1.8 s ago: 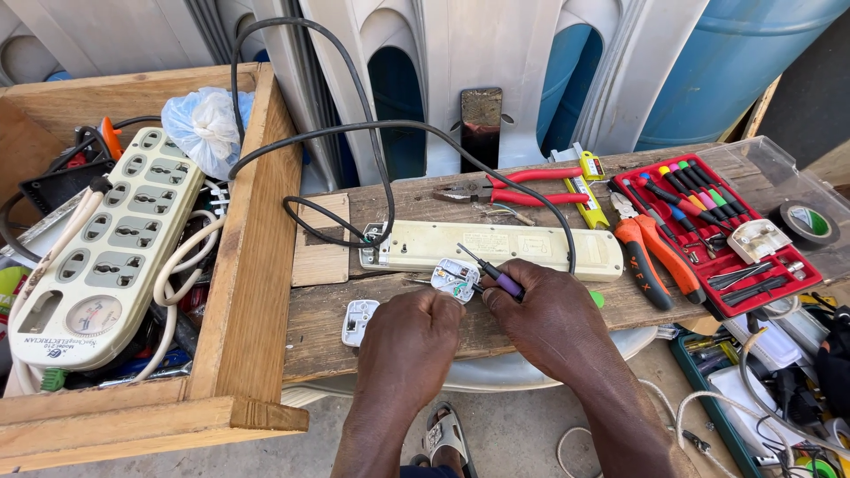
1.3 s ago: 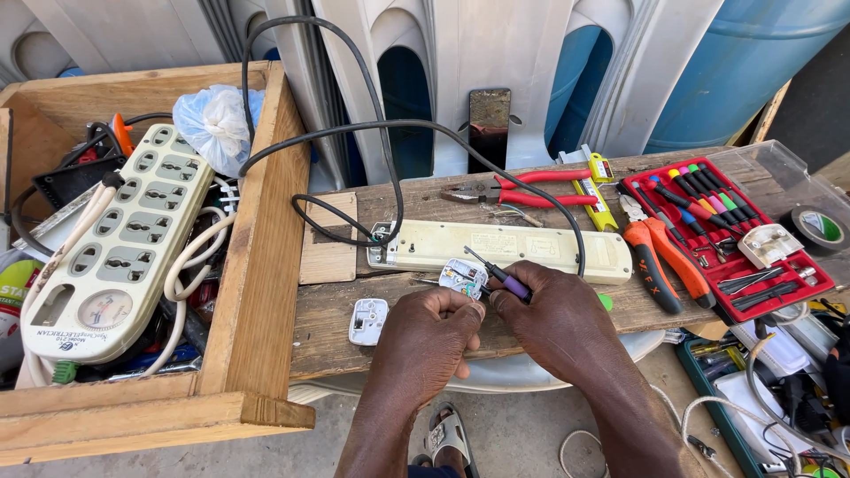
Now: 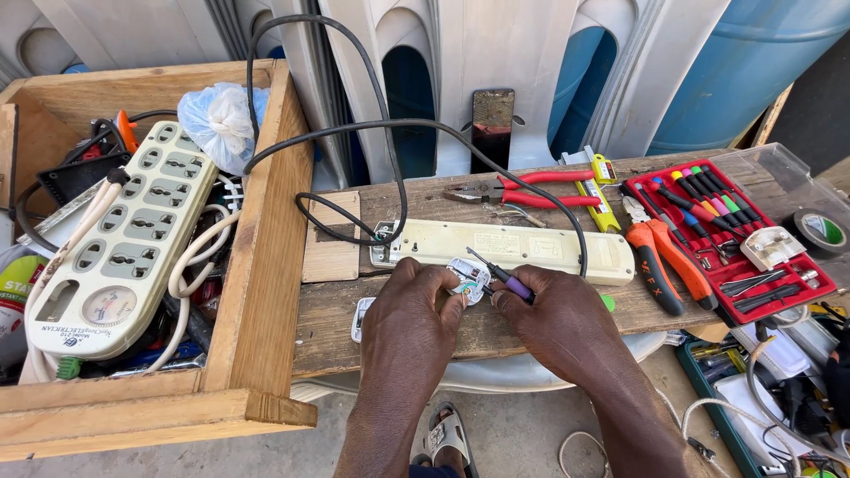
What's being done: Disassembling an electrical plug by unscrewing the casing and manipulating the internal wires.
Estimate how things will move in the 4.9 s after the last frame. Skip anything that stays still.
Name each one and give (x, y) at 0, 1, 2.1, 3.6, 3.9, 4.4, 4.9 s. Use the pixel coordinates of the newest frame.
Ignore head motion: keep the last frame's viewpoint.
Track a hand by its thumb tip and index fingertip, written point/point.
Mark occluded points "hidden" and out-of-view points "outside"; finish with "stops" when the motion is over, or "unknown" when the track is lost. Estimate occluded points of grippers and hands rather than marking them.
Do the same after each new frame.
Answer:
left hand: (460, 301)/(455, 288) (446, 313)/(442, 312) (450, 309)/(457, 306) (446, 286)/(453, 296) (445, 302)/(446, 318) (437, 293)/(449, 305) (442, 289)/(447, 303)
right hand: (495, 291)/(514, 315) (490, 292)/(503, 306) (493, 292)/(502, 309) (491, 289)/(507, 308) (492, 290)/(506, 309) (488, 286)/(509, 308) (489, 282)/(501, 294)

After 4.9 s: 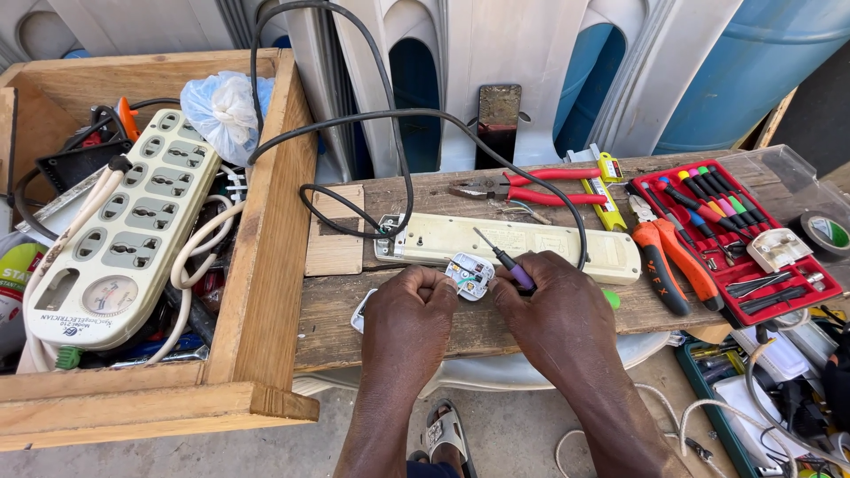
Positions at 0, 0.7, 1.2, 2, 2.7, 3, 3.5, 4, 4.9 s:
purple-handled precision screwdriver: (507, 262) (472, 273) (474, 256) (486, 259) (526, 215) (515, 245) (553, 203) (517, 273) (518, 274)
left hand: (448, 285)/(452, 299) (452, 279)/(456, 286) (458, 277)/(462, 281) (452, 276)/(459, 276) (441, 282)/(458, 270) (454, 273)/(462, 266) (463, 270)/(470, 263) (482, 311)/(477, 247) (486, 312)/(483, 266)
right hand: (495, 279)/(506, 291) (477, 286)/(471, 271) (471, 272)/(476, 263) (476, 268)/(479, 261) (516, 227)/(498, 238) (488, 259)/(480, 257) (549, 217)/(525, 212) (515, 303)/(519, 294) (508, 287)/(529, 304)

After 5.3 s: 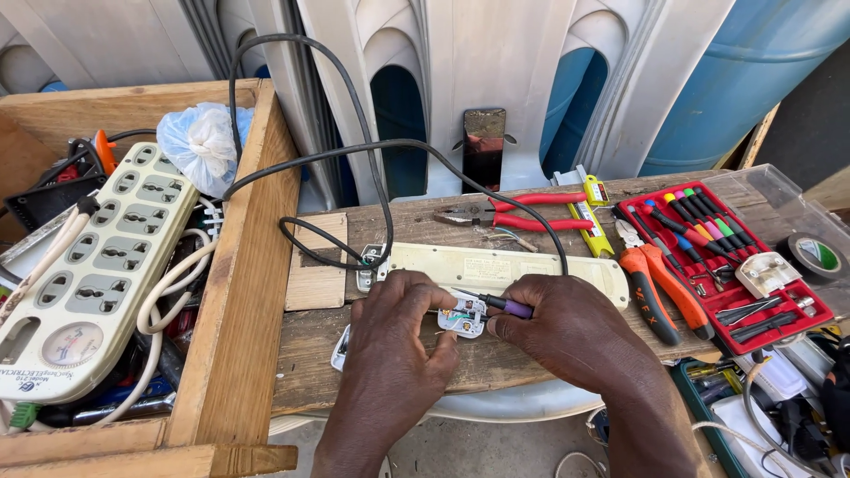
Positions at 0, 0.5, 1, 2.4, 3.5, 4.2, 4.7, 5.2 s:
left hand: (447, 344)/(451, 308) (449, 336)/(446, 327) (448, 329)/(453, 317) (461, 328)/(456, 315) (437, 327)/(446, 312) (450, 328)/(454, 319) (454, 336)/(443, 321) (458, 340)/(445, 286)
right hand: (489, 319)/(516, 336) (488, 314)/(508, 329) (487, 319)/(510, 332) (485, 322)/(516, 336) (481, 322)/(514, 336) (484, 321)/(512, 336) (483, 318)/(498, 330) (486, 321)/(485, 321)

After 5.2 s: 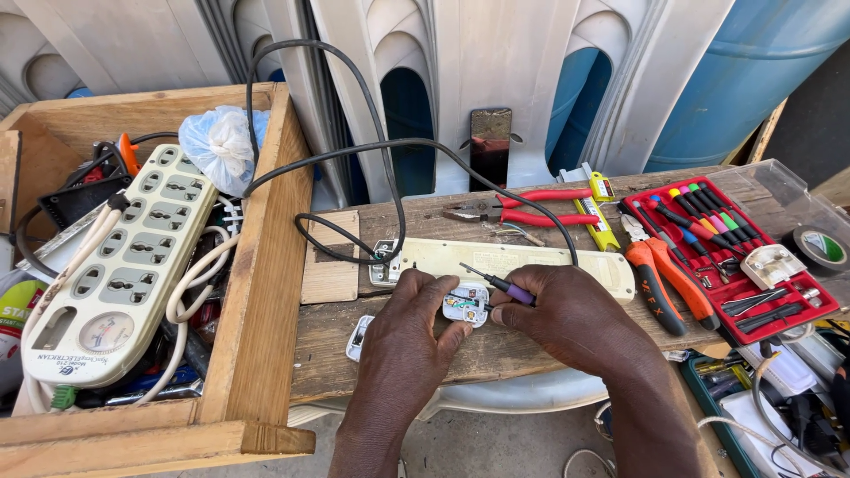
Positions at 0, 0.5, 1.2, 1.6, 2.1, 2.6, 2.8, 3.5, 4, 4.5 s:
white plug base: (465, 304) (465, 308) (466, 316) (466, 313) (465, 312) (470, 313) (470, 313) (460, 314) stops
purple-handled precision screwdriver: (502, 285) (508, 281) (519, 292) (498, 324) (499, 305) (514, 300) (512, 295) (509, 293) (521, 296) (549, 278)
left hand: (467, 332)/(454, 280) (471, 339)/(470, 290) (477, 339)/(472, 300) (473, 337)/(449, 319) (467, 329)/(466, 311) (470, 337)/(476, 285) (474, 338)/(474, 286) (472, 351)/(469, 284) (463, 342)/(464, 291) (468, 348)/(468, 297)
right hand: (494, 313)/(493, 313) (496, 308)/(490, 303) (508, 314)/(497, 308) (488, 343)/(480, 326) (483, 319)/(499, 331) (514, 322)/(512, 329) (500, 311)/(516, 327) (499, 309)/(514, 318) (511, 312)/(507, 309) (535, 291)/(536, 297)

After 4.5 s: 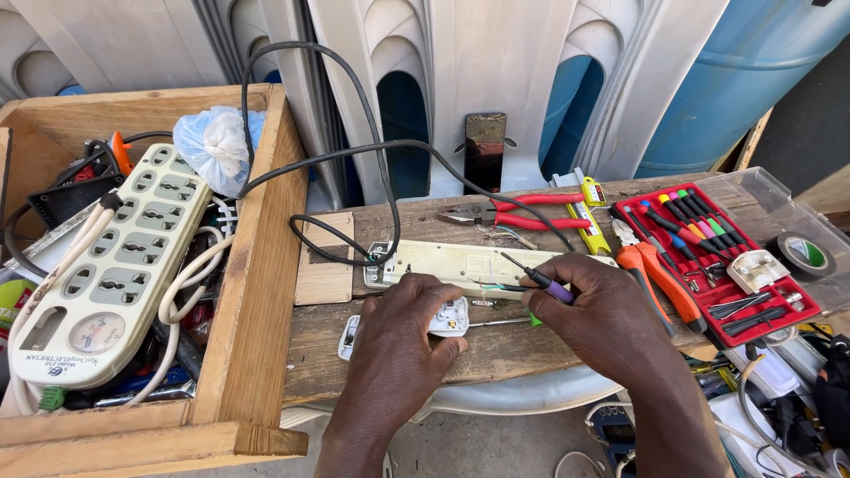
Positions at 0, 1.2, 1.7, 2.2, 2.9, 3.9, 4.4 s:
purple-handled precision screwdriver: (542, 280) (548, 263) (540, 307) (519, 305) stops
bare utility knife blade: hidden (496, 236) (496, 236) (496, 236) (496, 236) (496, 236) (514, 241)
left hand: (462, 350)/(462, 299) (382, 268)/(379, 263) (369, 266)/(359, 253) (391, 271)/(383, 256) (391, 268)/(394, 259) stops
right hand: (528, 294)/(528, 300) (556, 263)/(545, 279) (535, 317)/(530, 303) (547, 277)/(543, 276) (526, 228)/(509, 243) (511, 246)/(508, 244) (533, 242)/(553, 250)

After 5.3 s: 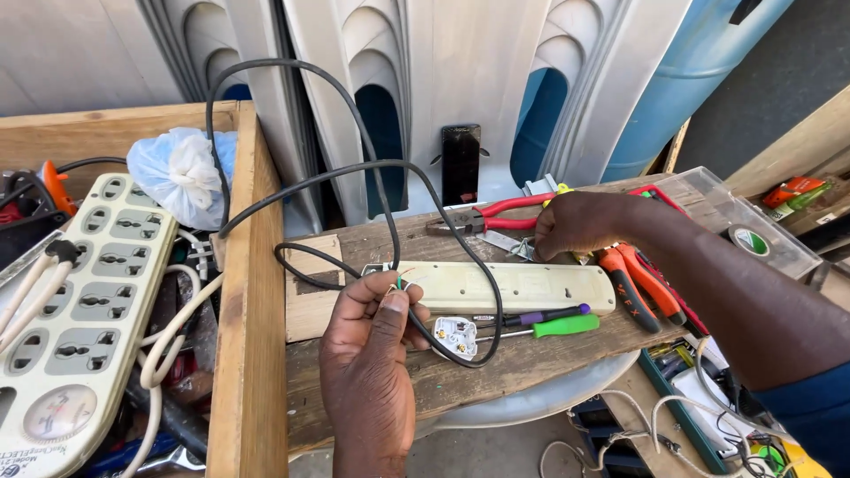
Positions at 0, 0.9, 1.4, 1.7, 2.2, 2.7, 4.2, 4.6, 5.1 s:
black power cord: (375, 163) (375, 171) (380, 175) (380, 177) (384, 177) stops
bare utility knife blade: (513, 246) (505, 285) (435, 316) (453, 297) (474, 284) (485, 289) (464, 309) (465, 309) (457, 311)
left hand: (398, 298)/(398, 281) (423, 306)/(419, 299) (422, 297)/(411, 296) (414, 297)/(408, 297) (426, 299)/(419, 296) (429, 302)/(422, 295) (427, 302)/(424, 297) (428, 302)/(423, 294) (421, 300)/(418, 292)
right hand: (539, 257)/(549, 260) (520, 313)/(509, 302) (458, 322)/(442, 292) (472, 312)/(448, 317) (489, 304)/(463, 306) (488, 302)/(458, 293) (474, 318)/(442, 310) (466, 326)/(440, 301) (463, 326)/(435, 303)

